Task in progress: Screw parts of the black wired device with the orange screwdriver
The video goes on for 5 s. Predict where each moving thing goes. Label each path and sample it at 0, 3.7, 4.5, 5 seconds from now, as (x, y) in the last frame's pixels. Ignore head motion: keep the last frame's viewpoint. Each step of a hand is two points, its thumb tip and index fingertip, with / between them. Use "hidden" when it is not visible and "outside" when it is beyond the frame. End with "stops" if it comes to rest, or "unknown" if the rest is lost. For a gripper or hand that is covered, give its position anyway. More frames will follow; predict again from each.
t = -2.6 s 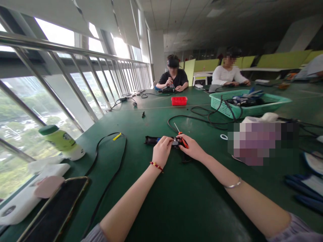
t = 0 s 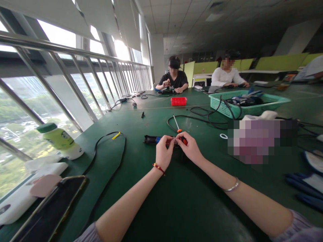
orange screwdriver: (181, 134) (179, 137) (195, 136) (196, 136)
right hand: (178, 139)/(177, 141) (179, 144)/(178, 144) (194, 133)/(194, 134) (199, 130)/(198, 137)

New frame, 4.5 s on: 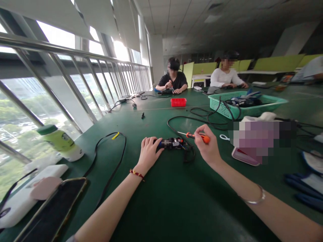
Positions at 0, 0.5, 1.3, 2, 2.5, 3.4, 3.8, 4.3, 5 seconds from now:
orange screwdriver: (196, 137) (197, 138) (192, 135) (191, 134) (191, 133) (186, 128) (188, 130) (186, 131) (185, 136)
right hand: (195, 135)/(195, 135) (200, 131)/(199, 138) (192, 131)/(192, 129) (191, 125)/(193, 128) (194, 125)/(194, 128) (187, 125)/(184, 120) (189, 126)/(186, 121) (186, 126)/(186, 125) (185, 127)/(188, 130)

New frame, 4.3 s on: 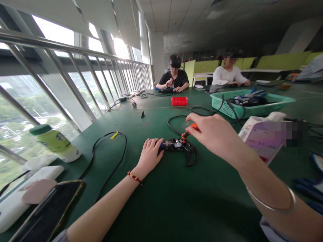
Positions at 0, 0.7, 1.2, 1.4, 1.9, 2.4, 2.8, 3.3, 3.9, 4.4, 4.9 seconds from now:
right hand: (188, 128)/(188, 126) (187, 129)/(190, 132) (184, 126)/(191, 136) (186, 129)/(182, 122) (189, 134)/(182, 121) (188, 130)/(182, 117) (188, 134)/(184, 127) (190, 127)/(186, 117) (187, 129)/(188, 128) (186, 128)/(188, 125) (188, 131)/(185, 121)

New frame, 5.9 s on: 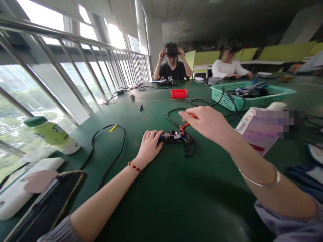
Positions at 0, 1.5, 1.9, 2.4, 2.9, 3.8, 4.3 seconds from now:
right hand: (182, 115)/(184, 119) (184, 119)/(184, 113) (183, 123)/(182, 108) (180, 124)/(181, 106) (181, 121)/(183, 115) (181, 118)/(181, 110) (178, 122)/(178, 106)

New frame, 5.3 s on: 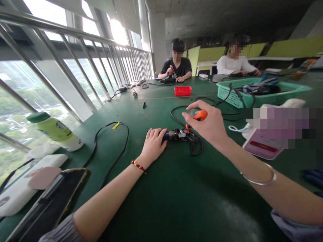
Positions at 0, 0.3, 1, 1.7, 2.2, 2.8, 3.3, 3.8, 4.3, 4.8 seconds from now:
orange screwdriver: (194, 120) (188, 118) (211, 145) (207, 148) (207, 147) (206, 142) (206, 140) (205, 142) stops
left hand: (166, 140)/(167, 130) (165, 140)/(167, 130) (167, 139)/(166, 129) (166, 139)/(163, 133) (166, 140)/(164, 135) (166, 139)/(162, 135) (166, 139)/(163, 131) (166, 139)/(164, 133) stops
right hand: (185, 115)/(189, 110) (183, 119)/(191, 107) (205, 146)/(207, 144) (206, 150)/(206, 149) (209, 146)/(206, 145) (208, 144)/(211, 137) (210, 142)/(215, 135) (214, 141)/(213, 135) (215, 140)/(207, 141) (211, 142)/(210, 140)

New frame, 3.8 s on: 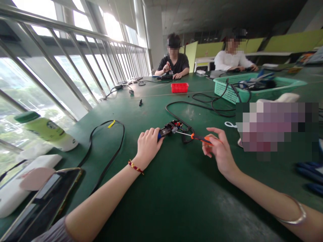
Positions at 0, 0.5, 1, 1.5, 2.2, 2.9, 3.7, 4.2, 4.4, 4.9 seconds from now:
orange screwdriver: (200, 139) (200, 142) (200, 141) (202, 138) (199, 142) (199, 139) (198, 144) (199, 139) (198, 139) (192, 144)
right hand: (209, 138)/(208, 132) (209, 137)/(202, 138) (206, 139)/(204, 137) (202, 142)/(207, 132) (201, 141)/(198, 139) (199, 144)/(201, 135) (197, 149)/(198, 139) (197, 147)/(195, 140) (199, 143)/(196, 141) (191, 152)/(190, 149)

